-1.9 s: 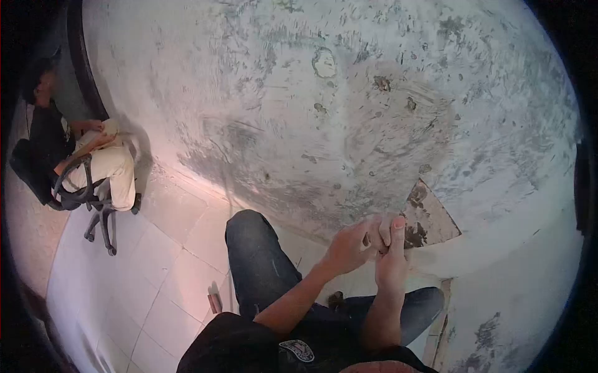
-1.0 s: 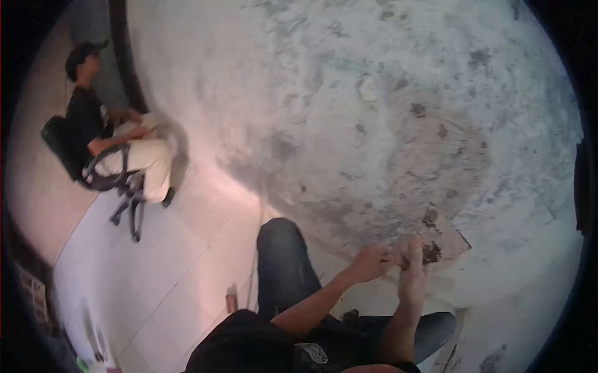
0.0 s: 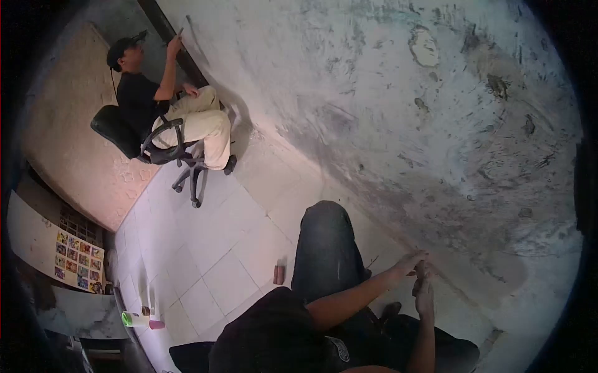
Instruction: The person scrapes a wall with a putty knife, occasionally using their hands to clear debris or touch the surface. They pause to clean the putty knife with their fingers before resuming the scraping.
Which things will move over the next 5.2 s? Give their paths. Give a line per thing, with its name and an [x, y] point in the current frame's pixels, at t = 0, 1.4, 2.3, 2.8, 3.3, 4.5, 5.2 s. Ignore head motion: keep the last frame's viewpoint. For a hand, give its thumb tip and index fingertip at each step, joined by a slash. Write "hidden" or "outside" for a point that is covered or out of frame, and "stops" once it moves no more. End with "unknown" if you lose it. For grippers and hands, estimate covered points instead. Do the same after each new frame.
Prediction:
metal putty knife: [420, 270] [411, 268] [416, 269] [516, 306] [528, 306] [533, 307] [534, 307]
left hand: [426, 252]/[427, 256] [413, 251]/[416, 259] [413, 248]/[420, 253] [417, 247]/[419, 250] [418, 251]/[419, 253] [422, 259]/[420, 260] [422, 261]/[420, 262]
right hand: [430, 272]/[418, 288] [417, 272]/[414, 278] [416, 272]/[420, 263] [523, 304]/[521, 303] [536, 306]/[528, 308] [539, 307]/[532, 306] [541, 306]/[536, 308]

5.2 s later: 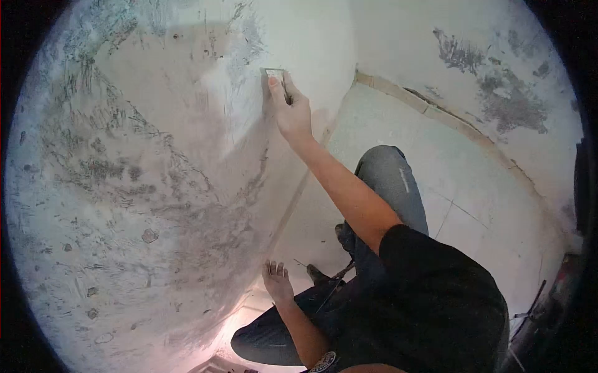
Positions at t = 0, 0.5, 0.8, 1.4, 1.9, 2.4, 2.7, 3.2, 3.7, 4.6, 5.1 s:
metal putty knife: [281, 87] [283, 86] [292, 80] [271, 167] [261, 280] [271, 285] [270, 288] [260, 284] [268, 283] [241, 291] [242, 268]
left hand: [262, 265]/[268, 259] [265, 264]/[270, 259] [264, 268]/[270, 263] [261, 272]/[267, 265] [247, 282]/[255, 268] [248, 283]/[255, 272] [246, 285]/[249, 273] [237, 295]/[242, 282] [254, 280]/[260, 273] [226, 288]/[228, 284] [219, 294]/[218, 286]
right hand: [272, 78]/[289, 73] [274, 80]/[289, 77] [283, 76]/[293, 79] [264, 169]/[275, 148] [246, 282]/[255, 279] [267, 301]/[266, 282] [272, 294]/[278, 291] [264, 279]/[274, 283] [278, 289]/[280, 286] [245, 298]/[246, 297] [244, 273]/[243, 266]

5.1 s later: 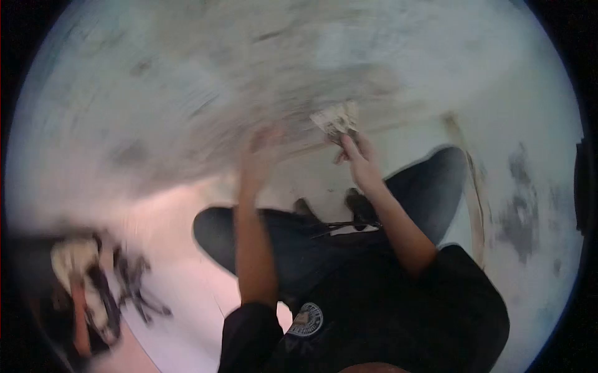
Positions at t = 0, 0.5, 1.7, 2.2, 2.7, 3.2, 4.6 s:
metal putty knife: [342, 131] [457, 84] [452, 82] [454, 81] [456, 82] [457, 83] [459, 78]
left hand: [273, 135]/[274, 129] [164, 153]/[163, 144] [176, 155]/[174, 150] [177, 153]/[177, 149] [181, 153]/[179, 146] [200, 143]/[182, 143] [192, 144]/[183, 139]
right hand: [346, 136]/[338, 131] [455, 83]/[463, 77] [460, 79]/[451, 83] [461, 75]/[456, 82] [461, 75]/[454, 82] [466, 78]/[454, 83] [469, 72]/[461, 78]

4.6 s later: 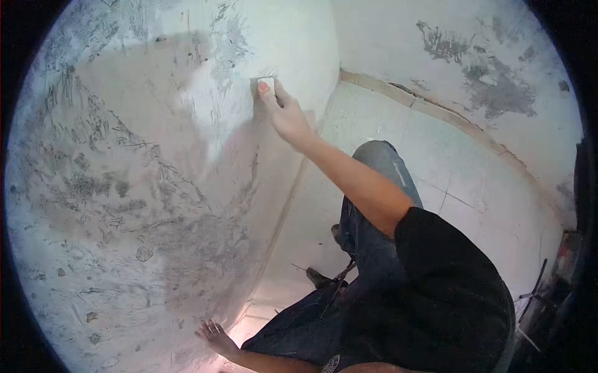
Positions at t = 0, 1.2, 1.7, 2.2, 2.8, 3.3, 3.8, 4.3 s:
metal putty knife: [271, 92] [254, 102] [268, 93] [273, 89] [267, 90] [267, 88] [274, 81] [271, 81]
right hand: [262, 83]/[278, 79] [240, 107]/[269, 82] [254, 92]/[282, 81] [259, 87]/[279, 85] [257, 86]/[278, 82] [257, 82]/[273, 77] [257, 79]/[278, 75] [260, 76]/[282, 71]

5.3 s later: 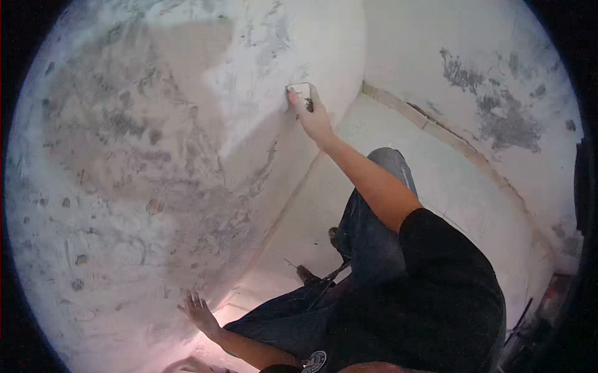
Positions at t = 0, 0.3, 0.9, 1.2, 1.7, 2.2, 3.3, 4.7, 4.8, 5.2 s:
metal putty knife: [304, 98] [291, 131] [265, 227] [263, 248] [259, 251] [253, 251] [256, 250] [314, 104] [311, 102] [303, 102]
left hand: [185, 309]/[181, 301] [194, 303]/[187, 298] [235, 277]/[227, 266] [246, 269]/[238, 255] [255, 265]/[258, 257] [239, 267]/[247, 260] [239, 261]/[247, 257] [193, 299]/[175, 301] [193, 295]/[175, 298] [195, 293]/[175, 299]
right hand: [290, 97]/[305, 90] [284, 125]/[288, 133] [261, 239]/[263, 216] [261, 260]/[257, 238] [260, 264]/[252, 242] [261, 258]/[253, 243] [258, 259]/[258, 250] [327, 98]/[304, 109] [317, 99]/[306, 112] [304, 105]/[311, 99]

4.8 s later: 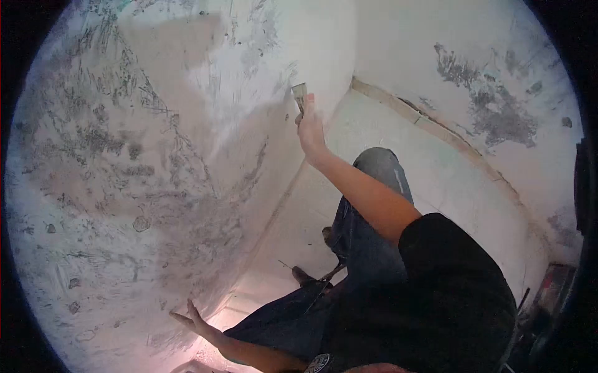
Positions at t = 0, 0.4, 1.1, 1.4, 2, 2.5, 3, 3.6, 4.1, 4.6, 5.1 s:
metal putty knife: [301, 101] [292, 101] [300, 95] [296, 96] [304, 90] [299, 94] [315, 83] [326, 67] [306, 94] hidden hidden
left hand: [190, 305]/[171, 309] [191, 302]/[171, 310] [192, 295]/[171, 311] [194, 295]/[173, 312] [195, 295]/[172, 310] [195, 298]/[174, 309] [194, 304]/[173, 308] [195, 305]/[174, 311] [177, 320]/[163, 312] outside outside
right hand: [308, 98]/[296, 111] [294, 104]/[300, 98] [300, 97]/[304, 96] [297, 98]/[301, 96] [307, 93]/[310, 89] [300, 97]/[303, 92] [318, 80]/[322, 78] [325, 64]/[328, 62] [301, 80]/[298, 84] [310, 107]/[306, 110] [325, 126]/[323, 130]

